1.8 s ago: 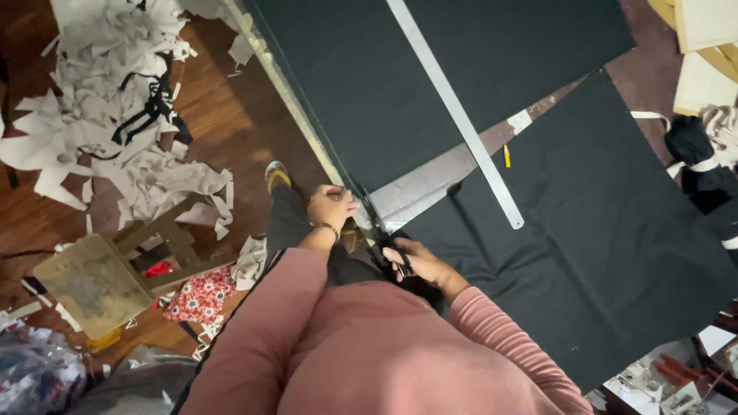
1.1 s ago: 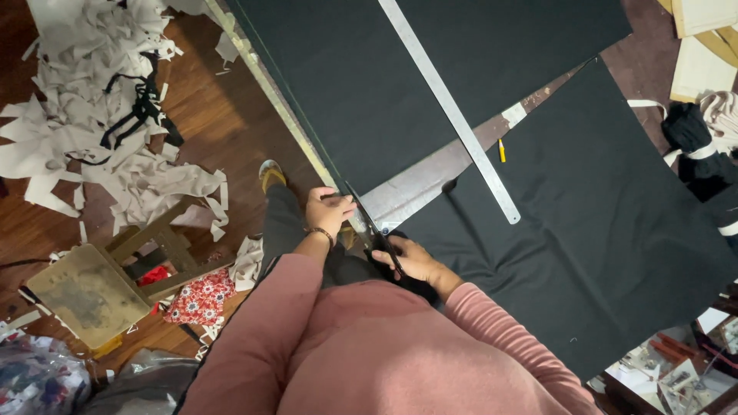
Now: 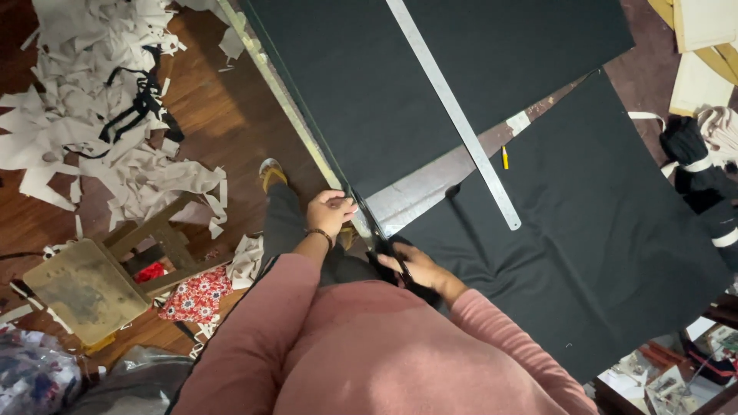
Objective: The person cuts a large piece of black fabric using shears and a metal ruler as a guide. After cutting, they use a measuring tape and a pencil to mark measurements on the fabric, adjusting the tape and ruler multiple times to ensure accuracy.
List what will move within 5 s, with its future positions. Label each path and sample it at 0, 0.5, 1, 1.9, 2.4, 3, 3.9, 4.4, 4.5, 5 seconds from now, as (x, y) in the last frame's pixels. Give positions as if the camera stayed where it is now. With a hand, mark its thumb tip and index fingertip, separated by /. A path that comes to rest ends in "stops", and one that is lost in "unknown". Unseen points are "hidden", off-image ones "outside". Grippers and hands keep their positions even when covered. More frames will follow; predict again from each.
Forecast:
black-handled tailor shears: (379, 239) (371, 220) (361, 198) (339, 160) (330, 141) (318, 123) (292, 75) (282, 54) (281, 52) (263, 18)
narrow black fabric strip: (302, 118) (303, 116) (301, 114) (288, 89) (278, 64) (268, 52) (266, 47) (261, 34) stops
left hand: (352, 200)/(343, 195) (360, 201)/(353, 196) (349, 201)/(345, 197) (342, 195)/(338, 192) (309, 111)/(302, 111) (309, 114)/(304, 114) (305, 122)/(304, 119) (300, 118)/(300, 118) (301, 116)/(302, 118) (311, 122)/(310, 124)
right hand: (375, 259)/(391, 268) (360, 239)/(374, 246) (348, 213)/(364, 224) (335, 183)/(352, 194) (323, 160)/(340, 178) (311, 147)/(331, 161) (281, 90)/(300, 113) (269, 73)/(292, 93) (270, 72)/(294, 93) (250, 33)/(275, 58)

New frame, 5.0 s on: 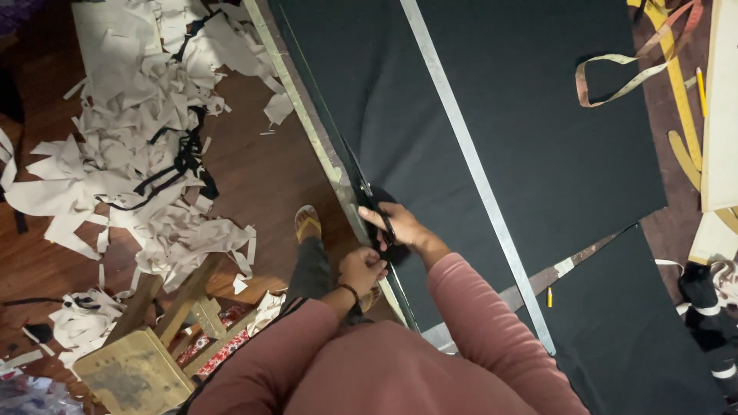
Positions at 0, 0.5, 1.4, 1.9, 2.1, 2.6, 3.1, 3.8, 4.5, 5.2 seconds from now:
black-handled tailor shears: (369, 194) (361, 173) (341, 138) (335, 118) (329, 105) (319, 79) (303, 48) (339, 69) (520, 382) (506, 382)
long metal ruler: (467, 145) (467, 145) (467, 145) (467, 145) (467, 145) (467, 145) (467, 145) (467, 145) (467, 145) (512, 190)
narrow black fabric strip: (349, 175) (346, 168) (334, 143) (331, 134) (329, 135) (330, 135) (328, 130) (330, 133) (203, 190) (203, 190)
left hand: (387, 263)/(382, 259) (384, 266)/(380, 261) (338, 170)/(333, 142) (339, 170)/(333, 142) (339, 169)/(333, 144) (336, 163)/(331, 138) (336, 164)/(328, 136) (333, 158)/(334, 153) (156, 219)/(152, 208) (312, 323)/(312, 308)
right hand: (359, 211)/(373, 226) (351, 196)/(366, 208) (330, 156)/(347, 172) (323, 135)/(339, 151) (314, 120)/(331, 140) (301, 92)/(322, 115) (282, 54)/(309, 84) (315, 94)/(340, 113) (490, 375)/(509, 399) (527, 299)/(536, 285)

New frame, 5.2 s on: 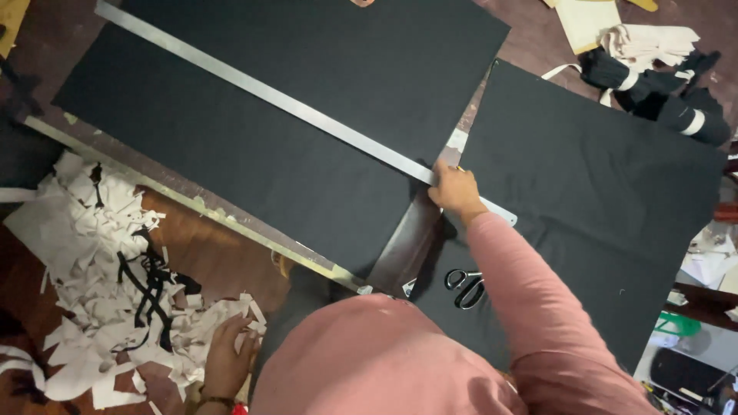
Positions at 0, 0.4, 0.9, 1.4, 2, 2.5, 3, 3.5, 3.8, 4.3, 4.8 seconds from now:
long metal ruler: (306, 113) (424, 105) (558, 150) (516, 164) stops
short yellow marking pencil: (460, 168) (460, 168) (460, 168) (464, 170) (376, 240) (366, 248) (370, 252) hidden hidden hidden hidden
orange and cream measuring tape: (363, 2) (363, 2) (363, 2) (363, 2) (363, 2) (363, 2) (363, 2) (363, 2) outside (232, 112) (210, 175)
left hand: (251, 331)/(252, 320) (278, 308)/(278, 296) (316, 277)/(321, 258) (323, 284)/(332, 260) (161, 138)/(147, 111) (136, 133)/(129, 105) (133, 141)/(126, 109) (123, 141)/(117, 109) (107, 168)/(91, 139) (188, 107)/(205, 110) (212, 167)/(219, 163)
right hand: (437, 190)/(438, 173) (517, 251)/(530, 257) (549, 262)/(559, 276) (459, 178)/(458, 169) (361, 238)/(374, 231) (345, 245)/(369, 223) (349, 250)/(378, 228) (339, 116)/(343, 117) (339, 4)/outside (237, 128)/(243, 132) (226, 115)/(237, 122)

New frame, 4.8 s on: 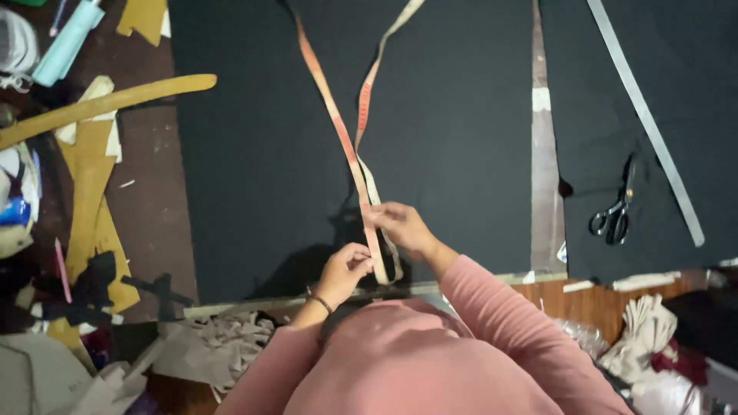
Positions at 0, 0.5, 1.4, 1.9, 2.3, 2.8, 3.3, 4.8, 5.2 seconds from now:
short yellow marking pencil: hidden hidden hidden hidden (545, 296) (538, 315) (530, 326) stops
orange and cream measuring tape: (381, 271) (419, 247) (464, 271) (446, 248) (456, 239) (460, 245) (456, 248) (463, 250) (463, 250)
left hand: (372, 261)/(371, 254) (412, 217)/(412, 207) (529, 219)/(525, 215) (531, 220)/(522, 214) (527, 220)/(520, 215) (533, 259)/(541, 246) (535, 272)/(544, 262) stops
right hand: (365, 215)/(367, 211) (434, 269)/(433, 257) (527, 271)/(526, 267) (529, 300)/(535, 297) (536, 277)/(531, 281) (529, 297)/(523, 302) (522, 309)/(518, 311) (527, 311)/(522, 313) (528, 312)/(524, 313)

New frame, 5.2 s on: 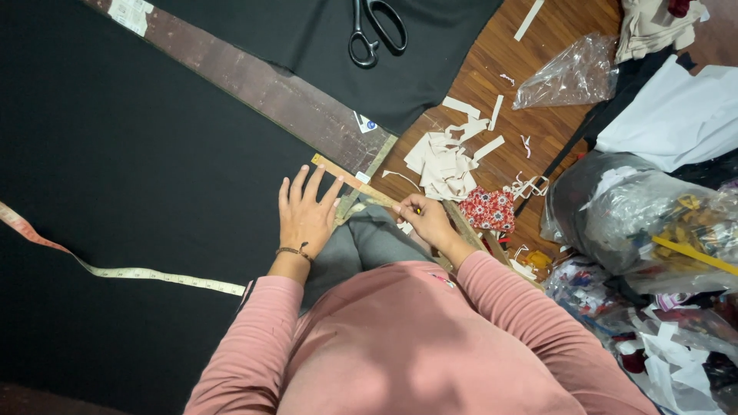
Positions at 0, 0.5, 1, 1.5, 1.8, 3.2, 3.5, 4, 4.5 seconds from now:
short yellow marking pencil: (417, 210) (427, 204) (355, 154) (316, 152) (315, 153) (337, 198) stops
orange and cream measuring tape: (226, 287) (228, 287) (226, 292) (229, 293) (230, 292) (200, 284) stops
left hand: (338, 200)/(342, 179) (337, 200)/(343, 179) (336, 199)/(338, 179) (336, 199)/(338, 178) (335, 199)/(339, 177) (300, 180)/(301, 156) stops
right hand: (396, 208)/(396, 211) (408, 199)/(415, 188) (357, 163)/(354, 154) (314, 152)/(325, 150) (316, 150)/(324, 152) (338, 198)/(344, 194) stops

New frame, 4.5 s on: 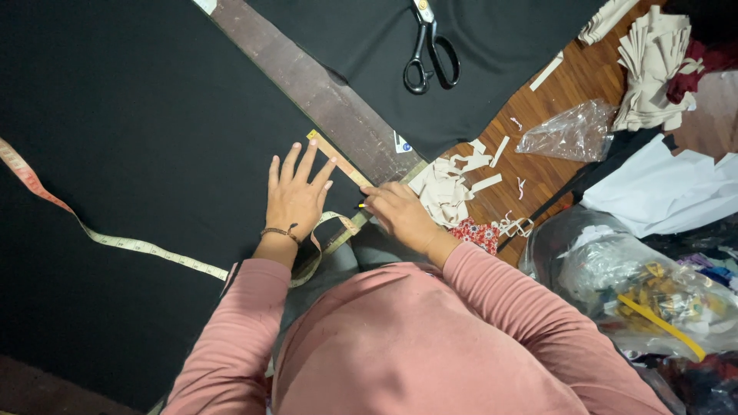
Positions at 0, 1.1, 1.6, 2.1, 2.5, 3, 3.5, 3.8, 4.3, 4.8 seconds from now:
short yellow marking pencil: (362, 205) (317, 123) (336, 177) (336, 177) (338, 178) (306, 115) (268, 88) (269, 86) (303, 139) (301, 142)
orange and cream measuring tape: (213, 271) (206, 269) (175, 255) (175, 254) (176, 253) (176, 254) (174, 255) (174, 254) (139, 238) (137, 236)
left hand: (329, 183)/(335, 161) (332, 182)/(332, 160) (297, 150)/(296, 126) (296, 148)/(297, 125) (297, 147)/(299, 126) (297, 146)/(297, 125) (296, 146)/(295, 126) (296, 146)/(295, 128) (263, 113)/(259, 91) (258, 110)/(257, 90)
right hand: (365, 207)/(369, 206) (323, 117)/(326, 121) (344, 180)/(338, 176) (341, 182)/(337, 177) (342, 180)/(339, 176) (317, 116)/(310, 114) (272, 82)/(277, 90) (273, 81)/(277, 86) (311, 141)/(303, 139) (308, 144)/(304, 142)

